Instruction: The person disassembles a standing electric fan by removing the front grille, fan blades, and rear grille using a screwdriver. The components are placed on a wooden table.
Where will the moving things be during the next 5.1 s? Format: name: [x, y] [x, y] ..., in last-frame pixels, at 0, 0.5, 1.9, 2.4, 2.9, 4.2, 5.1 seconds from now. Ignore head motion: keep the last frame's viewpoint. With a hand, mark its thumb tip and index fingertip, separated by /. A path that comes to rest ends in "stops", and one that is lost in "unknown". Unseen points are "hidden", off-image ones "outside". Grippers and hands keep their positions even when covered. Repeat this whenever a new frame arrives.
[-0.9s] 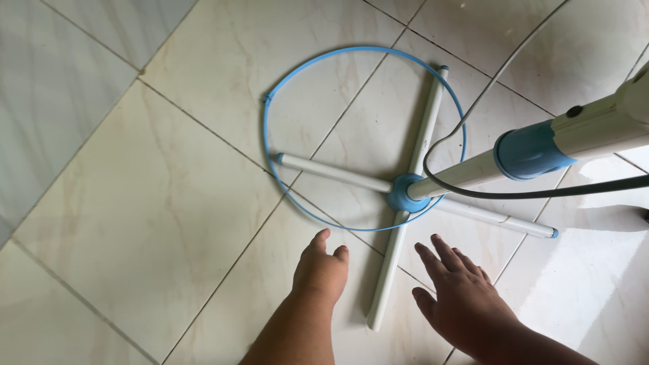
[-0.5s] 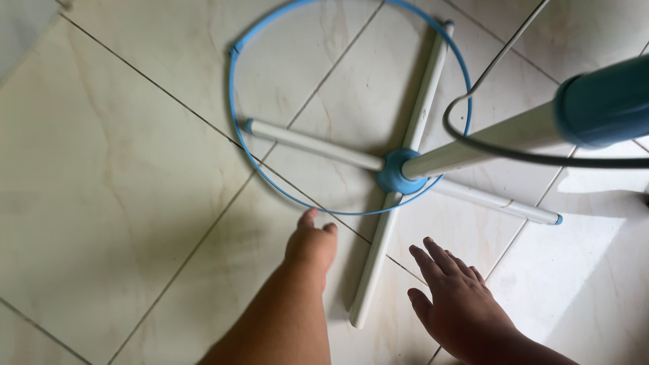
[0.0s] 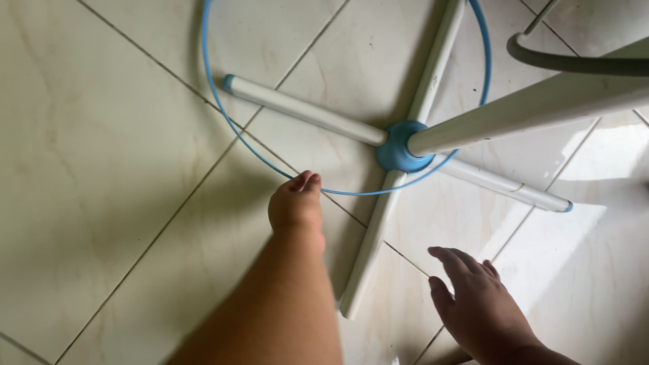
left hand: [315, 178]/[306, 174] [316, 216]/[264, 172] unknown
right hand: [432, 282]/[433, 249] [594, 281]/[548, 257] unknown

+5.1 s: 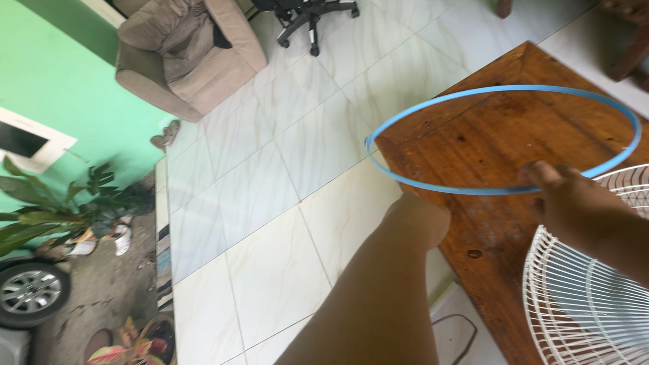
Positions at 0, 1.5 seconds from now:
left hand: [441, 211]/[419, 199] [464, 201]/[435, 158]
right hand: [537, 203]/[530, 182] [541, 191]/[551, 171]

